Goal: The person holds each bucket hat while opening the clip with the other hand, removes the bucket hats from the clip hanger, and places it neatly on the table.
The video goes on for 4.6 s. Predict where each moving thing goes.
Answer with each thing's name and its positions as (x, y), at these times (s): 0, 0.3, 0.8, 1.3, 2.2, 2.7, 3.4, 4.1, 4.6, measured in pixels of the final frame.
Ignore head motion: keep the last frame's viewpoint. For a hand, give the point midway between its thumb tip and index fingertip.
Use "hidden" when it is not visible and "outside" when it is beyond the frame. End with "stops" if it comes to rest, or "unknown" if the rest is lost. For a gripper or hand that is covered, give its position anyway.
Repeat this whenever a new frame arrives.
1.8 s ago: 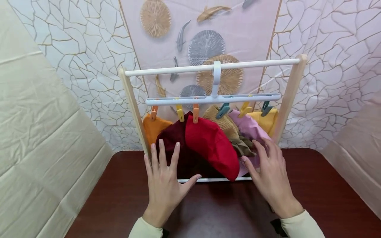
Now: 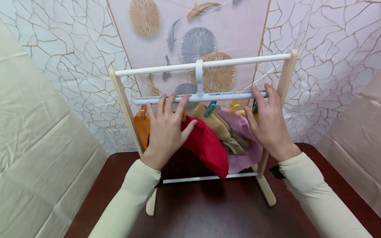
light blue clip hanger: (200, 97) (196, 97) (185, 97) (172, 100) (149, 100) (148, 100) stops
yellow bucket hat: (243, 114) (243, 114) (239, 118) (227, 128) (210, 132) (207, 135) (210, 139) (214, 146) (231, 146)
left hand: (195, 109) (190, 108) (177, 105) (177, 98) (199, 106) (196, 124) (205, 120) (205, 119) (205, 123)
right hand: (252, 98) (252, 97) (244, 109) (231, 123) (214, 127) (211, 130) (207, 133) (216, 140) (243, 132)

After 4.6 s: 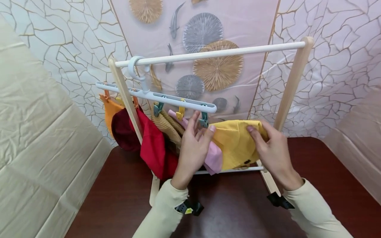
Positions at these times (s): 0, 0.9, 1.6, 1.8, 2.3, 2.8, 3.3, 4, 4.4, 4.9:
yellow bucket hat: (236, 142) (255, 148) (245, 167) (240, 169) (241, 173) (240, 172) (238, 173) (236, 173) (238, 180) (238, 180)
left hand: (210, 118) (239, 164) (236, 191) (233, 190) (235, 187) (232, 181) (248, 204) (248, 197) (237, 186) (198, 148)
right hand: (250, 128) (270, 114) (254, 127) (250, 131) (240, 136) (238, 140) (230, 155) (230, 143) (225, 116) (208, 110)

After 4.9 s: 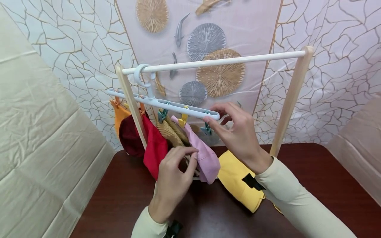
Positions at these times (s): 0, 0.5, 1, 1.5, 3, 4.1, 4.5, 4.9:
light blue clip hanger: (156, 102) (160, 102) (173, 101) (190, 98) (211, 96) (227, 94) (231, 93) (240, 92)
orange bucket hat: (120, 116) (120, 116) (120, 116) (120, 116) (120, 116) (120, 116) (120, 116) (176, 149)
left hand: (202, 153) (170, 119) (168, 105) (168, 102) (167, 99) (174, 106) (180, 116) (188, 132)
right hand: (211, 115) (218, 111) (237, 104) (258, 99) (246, 101) (210, 112) (214, 110) (225, 108)

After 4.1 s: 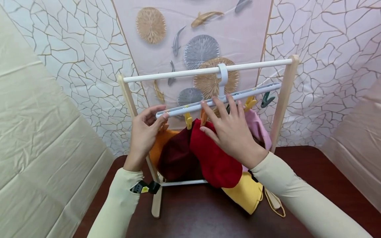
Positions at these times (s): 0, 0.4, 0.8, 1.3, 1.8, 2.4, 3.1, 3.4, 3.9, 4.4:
light blue clip hanger: (221, 99) (226, 98) (234, 97) (244, 95) (241, 97) (237, 99) (235, 99) (234, 99) stops
orange bucket hat: (160, 144) (160, 144) (174, 151) (180, 150) (181, 153) (180, 158) (181, 159) (175, 165) (157, 170) (153, 179)
left hand: (172, 111) (178, 121) (186, 135) (192, 134) (187, 142) (186, 146) (186, 150) (181, 155) (153, 155) (145, 156)
right hand: (206, 116) (210, 114) (220, 112) (229, 110) (228, 112) (189, 132) (187, 128) (183, 129) (181, 164) (181, 200)

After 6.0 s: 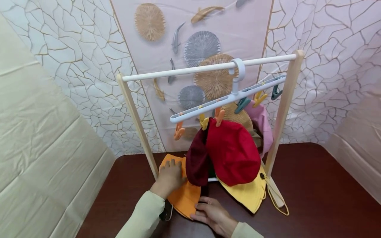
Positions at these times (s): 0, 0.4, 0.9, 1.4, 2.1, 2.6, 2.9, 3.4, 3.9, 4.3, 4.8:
light blue clip hanger: (233, 97) (233, 97) (233, 97) (233, 97) (233, 97) (220, 99) (214, 99) (206, 100) (199, 101) (188, 102) (181, 103)
left hand: (189, 168) (195, 179) (193, 175) (175, 128) (184, 113) (167, 108) (160, 105) (201, 109) (192, 108) (180, 109) (199, 106)
right hand: (198, 203) (191, 207) (214, 188) (249, 127) (247, 96) (250, 96) (256, 96) (250, 100) (260, 95) (250, 98) (239, 104)

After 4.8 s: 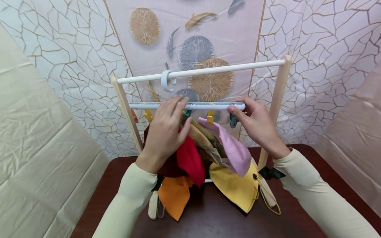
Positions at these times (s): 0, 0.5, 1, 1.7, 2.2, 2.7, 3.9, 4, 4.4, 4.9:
light blue clip hanger: (176, 106) (170, 106) (165, 106) (166, 106) (169, 106) (171, 106) stops
pink bucket hat: (233, 148) (233, 148) (219, 143) (216, 143) (218, 145) (221, 145) (257, 171) (259, 172) (246, 174) (238, 172)
left hand: (193, 108) (198, 106) (192, 105) (197, 116) (206, 116) (209, 115) (234, 178) (234, 181) (226, 181) (220, 172)
right hand: (232, 107) (224, 109) (220, 139) (223, 143) (222, 145) (228, 145) (285, 155) (287, 155) (268, 149) (257, 147)

